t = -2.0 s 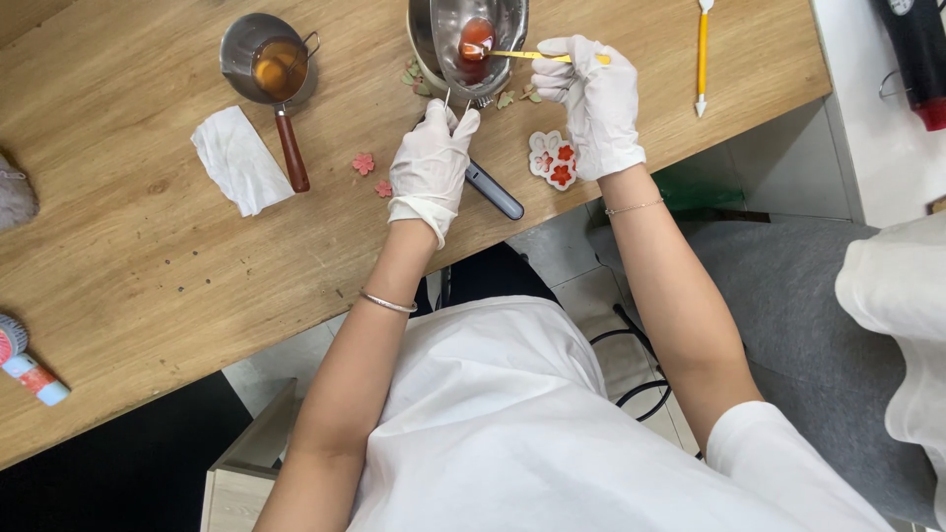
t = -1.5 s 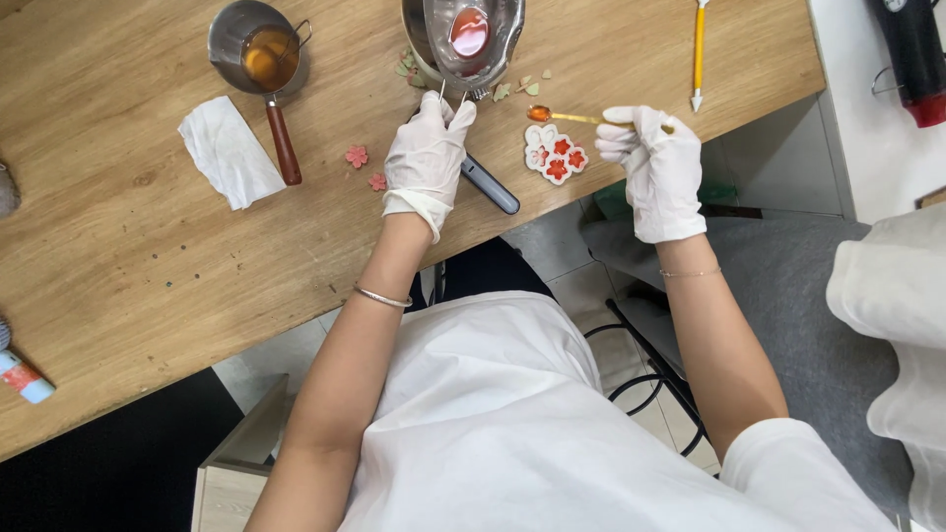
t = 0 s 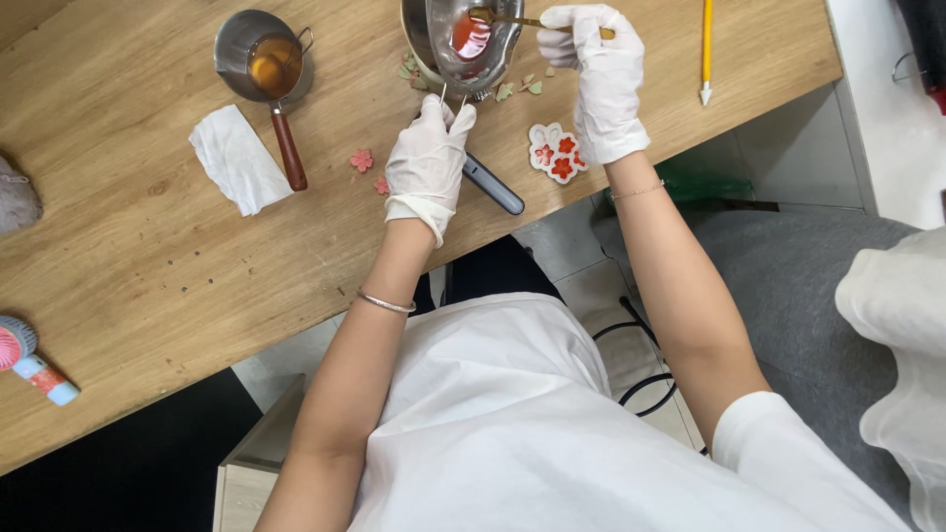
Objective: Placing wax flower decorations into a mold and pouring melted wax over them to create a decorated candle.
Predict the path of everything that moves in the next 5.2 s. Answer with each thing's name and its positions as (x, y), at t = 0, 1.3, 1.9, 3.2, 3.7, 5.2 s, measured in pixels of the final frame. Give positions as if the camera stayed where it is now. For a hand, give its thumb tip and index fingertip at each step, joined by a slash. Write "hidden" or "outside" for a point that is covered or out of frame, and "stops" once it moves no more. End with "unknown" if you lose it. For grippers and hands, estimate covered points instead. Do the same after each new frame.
long gold spoon: (535, 22) (599, 153) (614, 115) (588, 90) (604, 161) (527, 47)
right hand: (585, 10)/(558, 20) (640, 136)/(621, 146) (663, 93)/(635, 108) (639, 75)/(609, 86) (641, 147)/(620, 157) (575, 27)/(547, 39)

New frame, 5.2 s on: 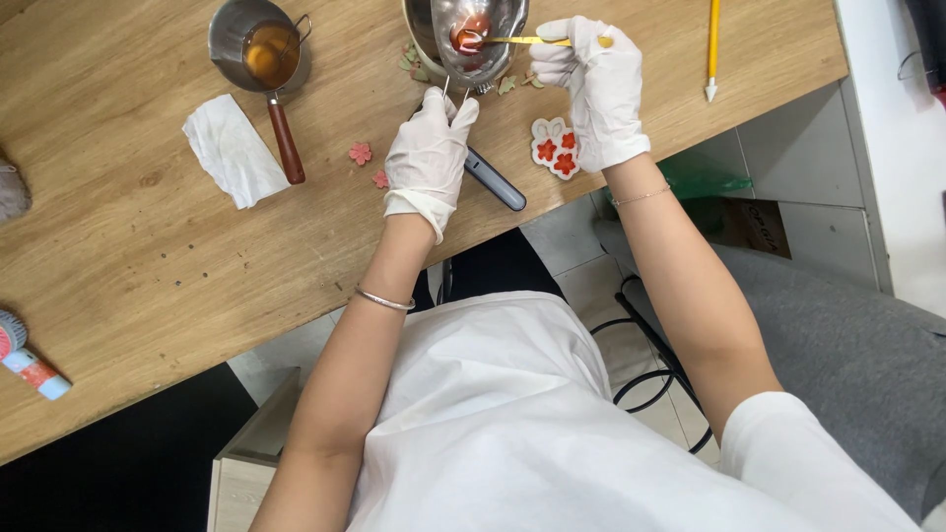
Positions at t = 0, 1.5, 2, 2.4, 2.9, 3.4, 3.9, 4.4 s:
long gold spoon: (532, 40) (631, 143) (633, 143) (645, 154) (625, 156) (598, 36) (532, 34) (606, 90)
right hand: (582, 20)/(553, 31) (675, 131)/(649, 140) (674, 130)/(651, 140) (685, 143)/(660, 154) (654, 165)/(647, 165) (658, 25)/(624, 33) (581, 14)/(552, 25) (660, 74)/(628, 86)

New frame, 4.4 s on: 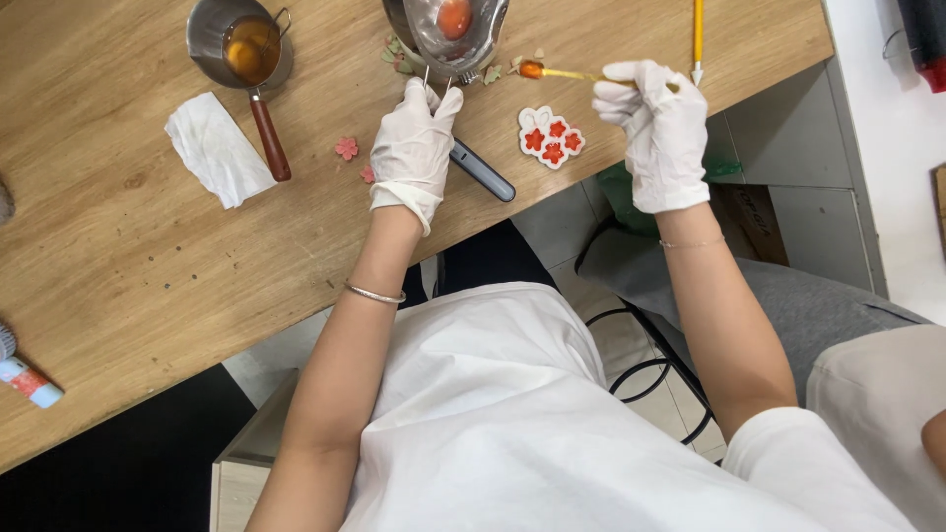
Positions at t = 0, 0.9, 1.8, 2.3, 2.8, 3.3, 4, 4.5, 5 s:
steel melting bowl with wire handle: (454, 24) (454, 29) (452, 33) (453, 34) (456, 34) (455, 31) outside (814, 16) outside
long gold spoon: (594, 78) (616, 152) (638, 144) (634, 147) (619, 132) (576, 46) (588, 21) stops
left hand: (457, 91)/(432, 110) (458, 88)/(432, 107) (457, 89)/(433, 110) (460, 91)/(434, 112) (461, 91)/(435, 110) (467, 99)/(446, 124) (550, 85)/(536, 123) (700, 145)/(682, 163) (509, 171)/(501, 203)
right hand: (647, 60)/(616, 73) (658, 139)/(636, 151) (684, 131)/(659, 142) (677, 134)/(652, 145) (655, 120)/(632, 132) (636, 32)/(602, 37) (637, 108)/(620, 97) (766, 96)/(728, 79) outside

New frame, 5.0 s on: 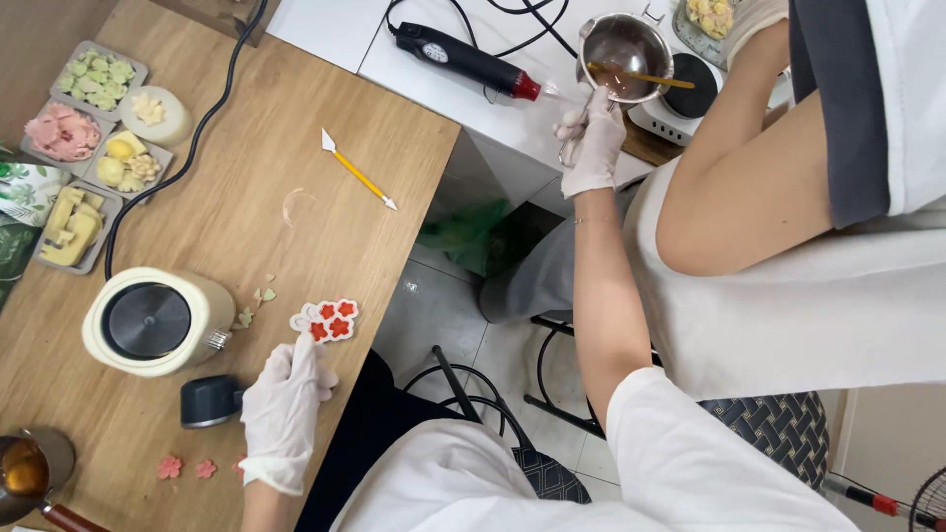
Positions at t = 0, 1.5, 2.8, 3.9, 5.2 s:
small steel saucepan with wooden handle: (22, 473) (22, 473) outside (63, 293) (48, 300)
metal stirring spoon with wire loop handle: outside outside outside (41, 291) (98, 265)
left hand: (306, 337)/(325, 360) (266, 411)/(286, 433) (138, 343)/(158, 324) (198, 292)/(232, 305) (187, 299)/(226, 316)
right hand: (607, 85)/(583, 89) (613, 139)/(593, 142) (306, 331)/(287, 318) (126, 214)/(143, 207) (135, 212)/(156, 203)

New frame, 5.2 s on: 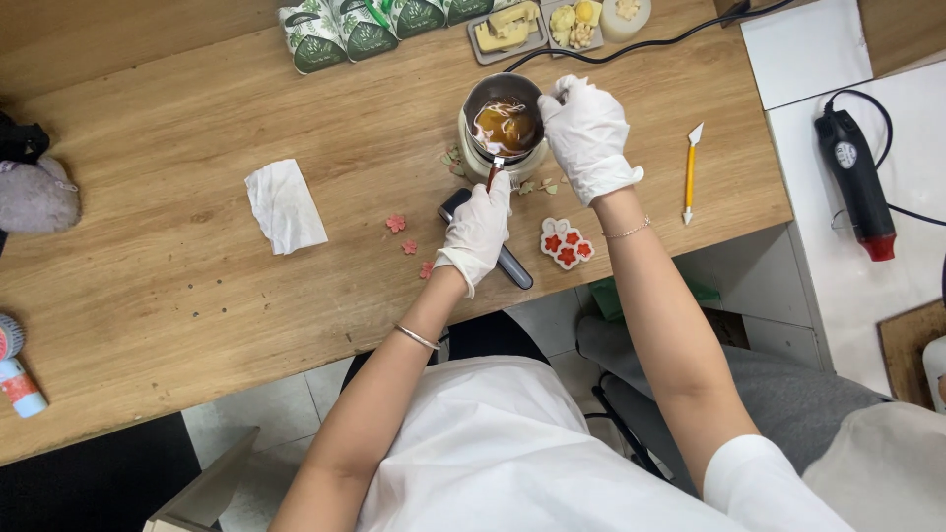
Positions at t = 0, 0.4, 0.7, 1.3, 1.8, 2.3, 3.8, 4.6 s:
small steel saucepan with wooden handle: (506, 115) (505, 118) (505, 117) (504, 121) (502, 123) (510, 126) (519, 119) (592, 158)
metal stirring spoon with wire loop handle: (532, 117) (532, 122) (528, 111) (520, 129) (508, 127) (526, 117) (545, 133) (545, 133)
left hand: (504, 177)/(500, 207) (507, 184)/(498, 205) (504, 203)/(500, 176) (505, 187)/(498, 210) (503, 203)/(499, 193) (503, 209)/(498, 191) (476, 208)/(451, 211) (513, 271)/(503, 252)
right hand: (539, 96)/(549, 101) (539, 98)/(550, 103) (536, 85)/(548, 90) (529, 109)/(537, 114) (516, 107)/(525, 112) (533, 103)/(541, 107) (665, 260)/(664, 247) (675, 210)/(688, 205)

